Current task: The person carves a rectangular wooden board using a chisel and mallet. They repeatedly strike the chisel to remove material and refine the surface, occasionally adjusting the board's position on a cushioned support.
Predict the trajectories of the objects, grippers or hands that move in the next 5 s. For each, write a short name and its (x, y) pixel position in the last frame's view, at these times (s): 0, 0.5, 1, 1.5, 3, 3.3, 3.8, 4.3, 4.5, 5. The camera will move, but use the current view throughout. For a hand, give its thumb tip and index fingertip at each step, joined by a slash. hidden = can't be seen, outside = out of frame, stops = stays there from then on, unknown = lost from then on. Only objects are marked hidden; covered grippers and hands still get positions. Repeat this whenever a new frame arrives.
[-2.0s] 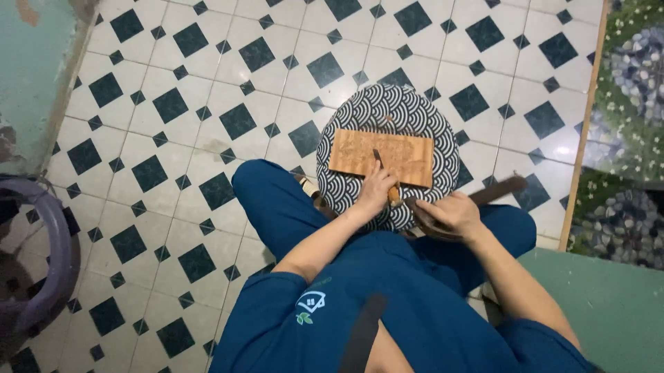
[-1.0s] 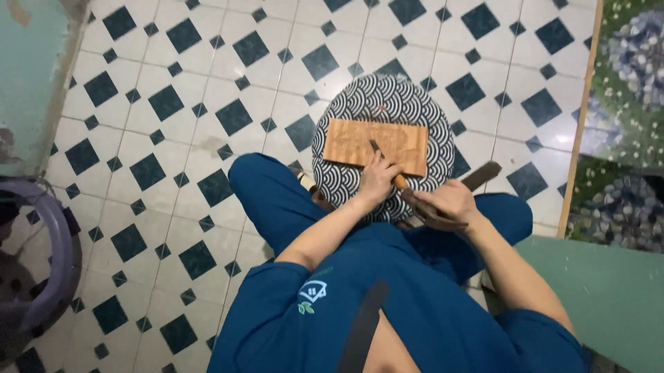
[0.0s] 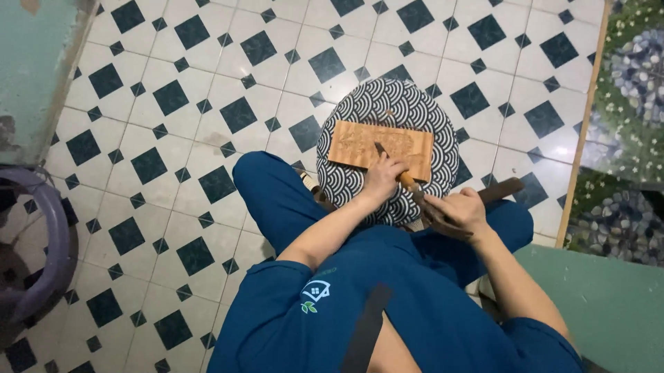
claw hammer with dark handle: (464, 201) (470, 206) (472, 198) (469, 187) (474, 194) (463, 184) (469, 185) (469, 195) (467, 192) (464, 196)
left hand: (397, 176)/(407, 170) (395, 172)/(406, 168) (396, 172)/(408, 164) (397, 168)/(405, 156) (392, 171)/(404, 162) (391, 170)/(402, 162) (395, 173)/(405, 168) (394, 166)/(404, 164) (394, 167)/(403, 164) (394, 168)/(397, 167)
right hand: (438, 205)/(431, 192) (451, 192)/(443, 185) (458, 182)/(446, 184) (433, 192)/(427, 176) (432, 185)/(418, 178) (451, 174)/(417, 182) (437, 196)/(429, 181) (416, 181)/(414, 173) (432, 179)/(433, 169) (447, 187)/(454, 176)

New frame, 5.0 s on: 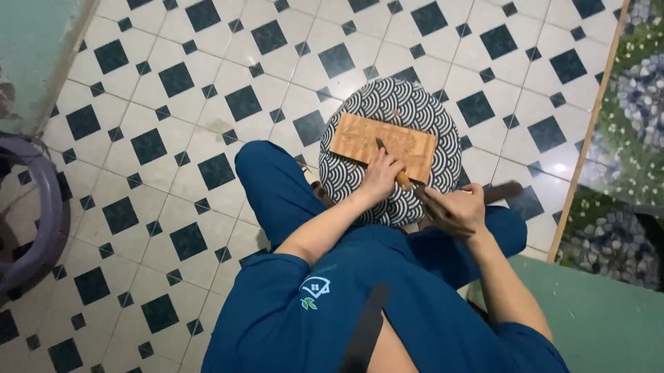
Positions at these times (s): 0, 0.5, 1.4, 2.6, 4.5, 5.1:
wooden-handled chisel: (394, 167) (399, 161) (338, 114) (402, 179) (398, 176) (397, 174)
claw hammer with dark handle: (467, 201) (467, 198) (528, 223) (471, 206) (463, 195) (480, 208)
left hand: (399, 168)/(403, 168) (398, 169)/(408, 167) (349, 110)/(346, 107) (416, 190)/(411, 181) (414, 190)/(405, 181) (408, 182)/(404, 181)
right hand: (451, 192)/(459, 180) (430, 195)/(429, 186) (503, 201)/(492, 194) (432, 210)/(428, 197) (417, 206)/(414, 198) (434, 205)/(433, 197)

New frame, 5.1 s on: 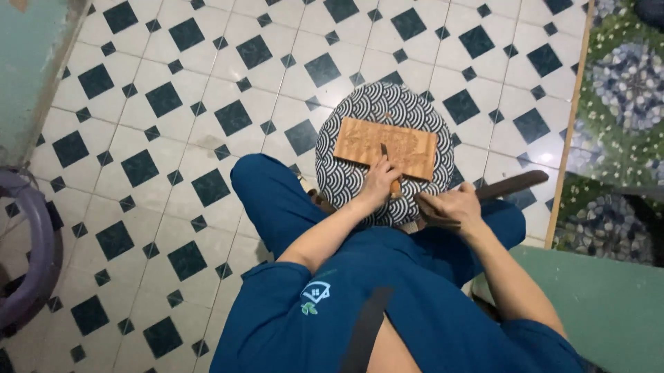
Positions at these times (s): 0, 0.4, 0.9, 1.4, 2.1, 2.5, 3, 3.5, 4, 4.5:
wooden-handled chisel: (390, 172) (389, 168) (387, 169) (389, 168) (389, 163) (389, 164) (389, 159) (388, 158) (385, 162) (390, 164)
claw hammer with dark handle: (473, 198) (459, 185) (456, 193) (454, 184) (452, 188) (456, 191) (453, 183) (445, 180) (445, 192) (450, 197)
left hand: (402, 179)/(398, 178) (403, 177)/(398, 175) (401, 176)/(395, 174) (404, 182)/(396, 176) (408, 178)/(397, 172) (404, 177)/(398, 172) (401, 175)/(396, 167) (401, 168)/(396, 164) (402, 183)/(393, 167) (400, 186)/(401, 167)
right hand: (429, 199)/(427, 191) (413, 200)/(405, 191) (414, 204)/(407, 195) (414, 197)/(409, 188) (416, 189)/(412, 184) (424, 188)/(420, 175) (413, 199)/(408, 185) (438, 179)/(420, 171) (416, 175)/(420, 171) (444, 185)/(414, 185)

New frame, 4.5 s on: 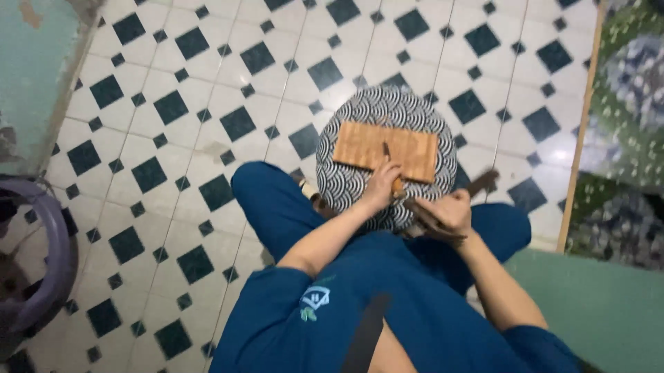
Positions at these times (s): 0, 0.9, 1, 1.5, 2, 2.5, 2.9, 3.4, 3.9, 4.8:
wooden-handled chisel: (392, 171) (390, 172) (391, 170) (387, 166) (389, 171) (388, 169) (388, 166) (387, 162) (383, 166) (376, 133)
claw hammer with dark handle: (454, 202) (457, 203) (456, 199) (450, 196) (449, 203) (444, 196) (448, 196) (447, 184) (454, 193) (432, 151)
left hand: (403, 192)/(403, 173) (406, 188)/(397, 180) (409, 191)/(398, 180) (403, 184)/(397, 176) (405, 194)/(396, 178) (404, 189)/(396, 175) (406, 189)/(396, 174) (403, 183)/(396, 166) (390, 170)/(392, 160) (380, 135)/(386, 131)
right hand: (448, 190)/(417, 191) (442, 191)/(423, 188) (433, 197)/(437, 193) (422, 193)/(424, 185) (426, 202)/(416, 185) (441, 183)/(408, 185) (434, 173)/(438, 176) (412, 214)/(406, 189) (451, 176)/(418, 171) (394, 128)/(393, 127)

